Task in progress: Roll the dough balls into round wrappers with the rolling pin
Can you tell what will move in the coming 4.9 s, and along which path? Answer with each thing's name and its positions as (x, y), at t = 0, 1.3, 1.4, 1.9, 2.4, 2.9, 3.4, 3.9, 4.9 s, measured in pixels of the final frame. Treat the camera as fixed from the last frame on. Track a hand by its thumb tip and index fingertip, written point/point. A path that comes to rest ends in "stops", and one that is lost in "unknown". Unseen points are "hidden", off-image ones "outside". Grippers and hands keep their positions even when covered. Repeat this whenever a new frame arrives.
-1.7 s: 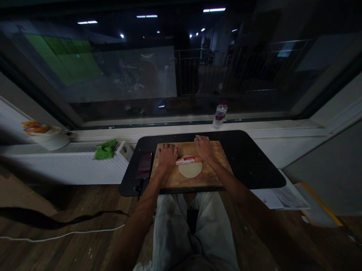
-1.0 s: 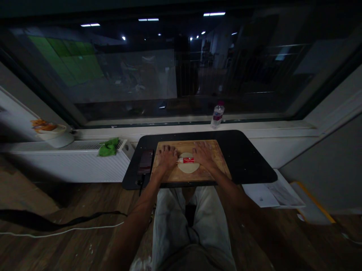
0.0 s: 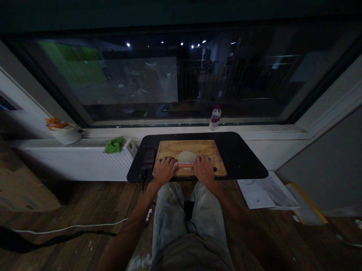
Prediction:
wooden rolling pin with red and white label: (185, 166) (188, 162) (188, 160) (188, 157) (187, 155) (188, 158) (188, 160) (188, 163) (187, 164)
left hand: (176, 163)/(176, 162) (178, 155)/(178, 150) (178, 153)/(178, 148) (177, 145)/(177, 144) (177, 143)/(176, 143) (178, 145)/(175, 146) (178, 148)/(176, 148) (177, 154)/(177, 154) (178, 160)/(177, 159)
right hand: (194, 161)/(196, 160) (197, 153)/(198, 148) (197, 152)/(197, 146) (198, 143)/(198, 142) (198, 140)/(198, 141) (197, 146)/(197, 143) (198, 151)/(197, 145) (197, 155)/(197, 151) (198, 159)/(197, 157)

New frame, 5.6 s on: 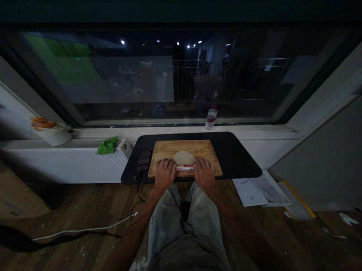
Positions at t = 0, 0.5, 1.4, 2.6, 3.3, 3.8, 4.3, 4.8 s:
wooden rolling pin with red and white label: (184, 168) (184, 169) (184, 168) (183, 163) (183, 162) (184, 164) (183, 151) (180, 150)
left hand: (174, 165)/(176, 163) (174, 170)/(176, 164) (179, 170)/(180, 165) (176, 164)/(179, 160) (173, 156)/(173, 149) (174, 158)/(174, 156) (170, 155)/(173, 155) (180, 165)/(180, 167)
right hand: (195, 165)/(194, 159) (194, 171)/(193, 163) (193, 169)/(187, 164) (194, 165)/(187, 159) (193, 155)/(188, 148) (192, 158)/(190, 154) (192, 157)/(191, 153) (187, 156)/(187, 151)

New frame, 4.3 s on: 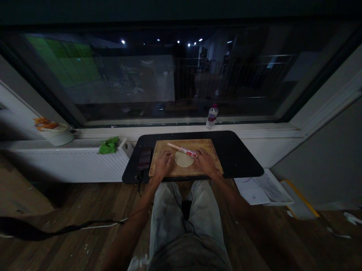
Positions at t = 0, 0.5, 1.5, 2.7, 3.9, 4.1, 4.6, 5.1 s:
wooden rolling pin with red and white label: (184, 151) (181, 150) (180, 151) (179, 153) (187, 146) (188, 147) (191, 143) (193, 143)
left hand: (171, 155)/(174, 154) (180, 165)/(181, 167) (178, 163)/(181, 164) (176, 164)/(179, 165) (192, 164)/(191, 155) (193, 163)/(192, 154) (193, 164)/(194, 156) (192, 163)/(194, 156)
right hand: (193, 156)/(192, 152) (188, 155)/(188, 150) (181, 164)/(185, 149) (179, 166)/(185, 151) (198, 151)/(194, 148) (198, 151)/(195, 148) (198, 148)/(196, 146) (200, 147)/(199, 146)

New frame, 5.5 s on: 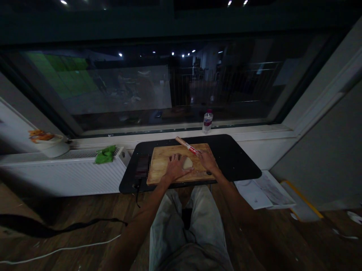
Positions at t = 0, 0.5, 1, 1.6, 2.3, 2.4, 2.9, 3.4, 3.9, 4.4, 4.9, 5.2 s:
wooden rolling pin with red and white label: (189, 148) (190, 148) (189, 147) (189, 148) (187, 150) (186, 152) (186, 157) (184, 160) (184, 159) stops
left hand: (192, 168)/(186, 157) (191, 169)/(188, 158) (189, 170)/(189, 159) (190, 168)/(186, 156) (181, 162)/(183, 154) (177, 159)/(179, 151) (178, 157)/(178, 153) (172, 154)/(171, 156) (171, 151)/(172, 149) (173, 148)/(173, 145) (173, 144)/(174, 145) (173, 145)/(172, 145)
right hand: (197, 152)/(196, 152) (196, 152)/(196, 151) (196, 153)/(196, 151) (197, 152)/(196, 152) (197, 154)/(195, 152) (196, 156)/(194, 153) (194, 159)/(191, 156) (191, 160)/(188, 158) (191, 151)/(193, 145) (192, 146)/(194, 144) (193, 142)/(194, 142) (193, 145)/(194, 143)

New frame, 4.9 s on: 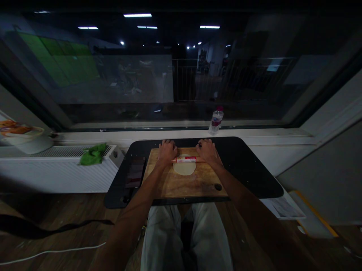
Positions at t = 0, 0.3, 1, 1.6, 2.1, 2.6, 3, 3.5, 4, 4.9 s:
wooden rolling pin with red and white label: (186, 160) (186, 160) (187, 166) (187, 168) (187, 165) (186, 163) (186, 161) (186, 159) (186, 161) (187, 169)
left hand: (174, 146)/(175, 146) (174, 147)/(173, 147) (172, 158)/(171, 155) (174, 160)/(173, 158) (173, 158)/(173, 155) (173, 154)/(173, 152) (174, 150)/(174, 148) (174, 147)/(173, 147) (174, 153)/(173, 151) (176, 165)/(174, 159)
right hand: (198, 144)/(198, 144) (197, 148)/(199, 145) (200, 159)/(199, 149) (200, 162)/(201, 150) (200, 157)/(200, 147) (200, 153)/(200, 144) (199, 150)/(200, 142) (197, 145)/(199, 140) (197, 150)/(199, 144) (200, 161)/(201, 158)

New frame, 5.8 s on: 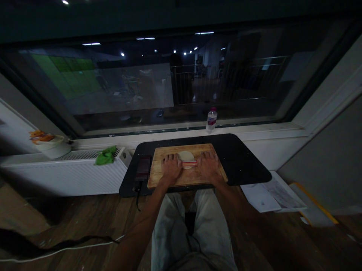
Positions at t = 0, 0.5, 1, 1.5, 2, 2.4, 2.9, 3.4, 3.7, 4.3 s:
left hand: (178, 160)/(177, 156) (179, 154)/(177, 153) (180, 151)/(178, 151) (180, 150)/(178, 151) (180, 154)/(178, 154) (181, 158)/(179, 157) (180, 159)/(179, 159) (180, 162)/(180, 161) (181, 162)/(180, 161) (181, 158)/(180, 157)
right hand: (199, 158)/(200, 154) (197, 154)/(199, 150) (196, 151)/(198, 147) (195, 150)/(198, 146) (196, 154)/(198, 149) (197, 157)/(199, 155) (198, 158)/(199, 158) (198, 160)/(199, 158) (198, 160)/(199, 158) (198, 156)/(198, 151)

